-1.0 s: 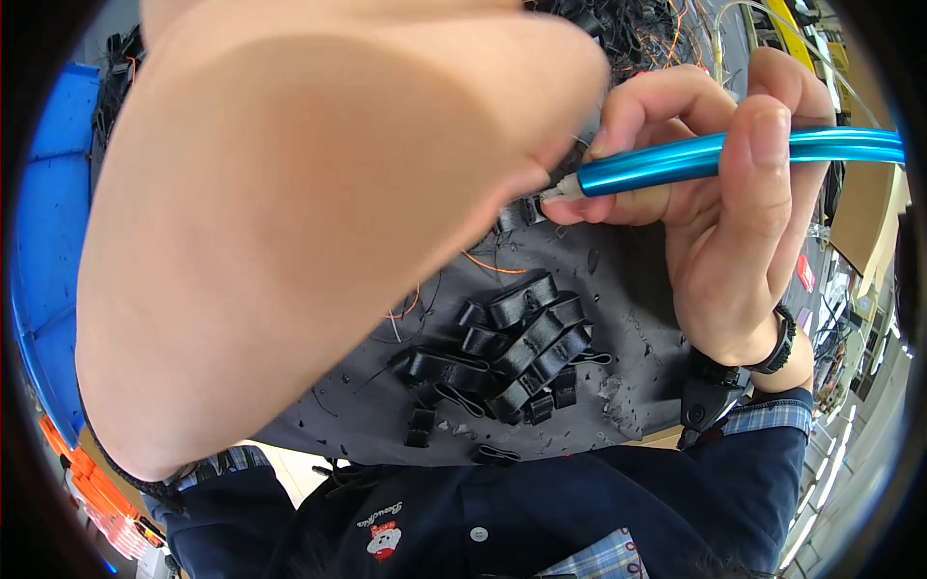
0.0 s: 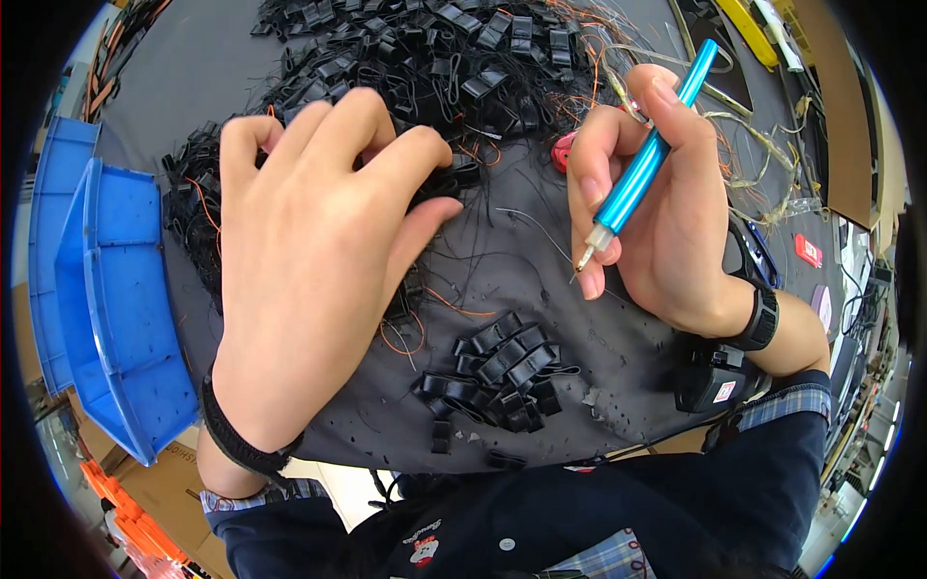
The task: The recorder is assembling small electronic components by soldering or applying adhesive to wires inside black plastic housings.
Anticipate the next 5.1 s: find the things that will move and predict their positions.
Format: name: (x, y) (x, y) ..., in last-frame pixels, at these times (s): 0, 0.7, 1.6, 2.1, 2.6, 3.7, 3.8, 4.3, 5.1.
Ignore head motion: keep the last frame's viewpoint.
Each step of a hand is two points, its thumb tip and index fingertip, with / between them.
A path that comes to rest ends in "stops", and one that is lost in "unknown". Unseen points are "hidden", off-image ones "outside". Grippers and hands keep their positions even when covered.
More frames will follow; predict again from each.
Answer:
metallic blue pen-shaped heating tool: (645, 162) (656, 163) (602, 173) (588, 181) (595, 173) (595, 179) (594, 179) (594, 180) (639, 156)
black folded ribbon loop: (455, 174) (418, 212) (482, 260) (471, 273) (479, 262) (467, 272) (467, 271) (466, 271) (479, 265)
left hand: (427, 211)/(431, 165) (392, 259)/(393, 209) (425, 262)/(440, 226) (422, 243)/(445, 230) (413, 241)/(430, 220) (401, 224)/(421, 213) (400, 224)/(421, 212) (360, 213)/(388, 195) (368, 296)/(451, 227)
right hand: (671, 67)/(644, 109) (674, 72)/(654, 119) (597, 101)/(581, 114) (596, 105)/(581, 128) (609, 90)/(591, 119) (616, 92)/(592, 122) (616, 92)/(592, 121) (619, 94)/(589, 124) (659, 72)/(612, 107)

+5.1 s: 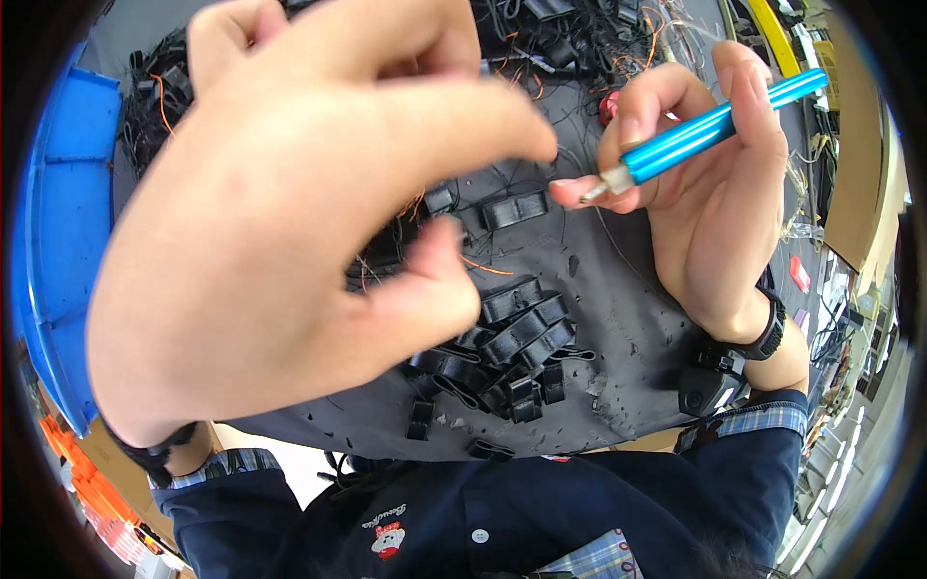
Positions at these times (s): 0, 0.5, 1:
metallic blue pen-shaped heating tool: (702, 133) (723, 138) (727, 152)
black folded ribbon loop: (514, 210) (535, 182) (505, 224)
left hand: (356, 231)/(483, 157) (467, 215)/(468, 187) (443, 286)/(444, 234)
right hand: (745, 61)/(684, 76) (780, 62)/(720, 62) (805, 73)/(737, 73)

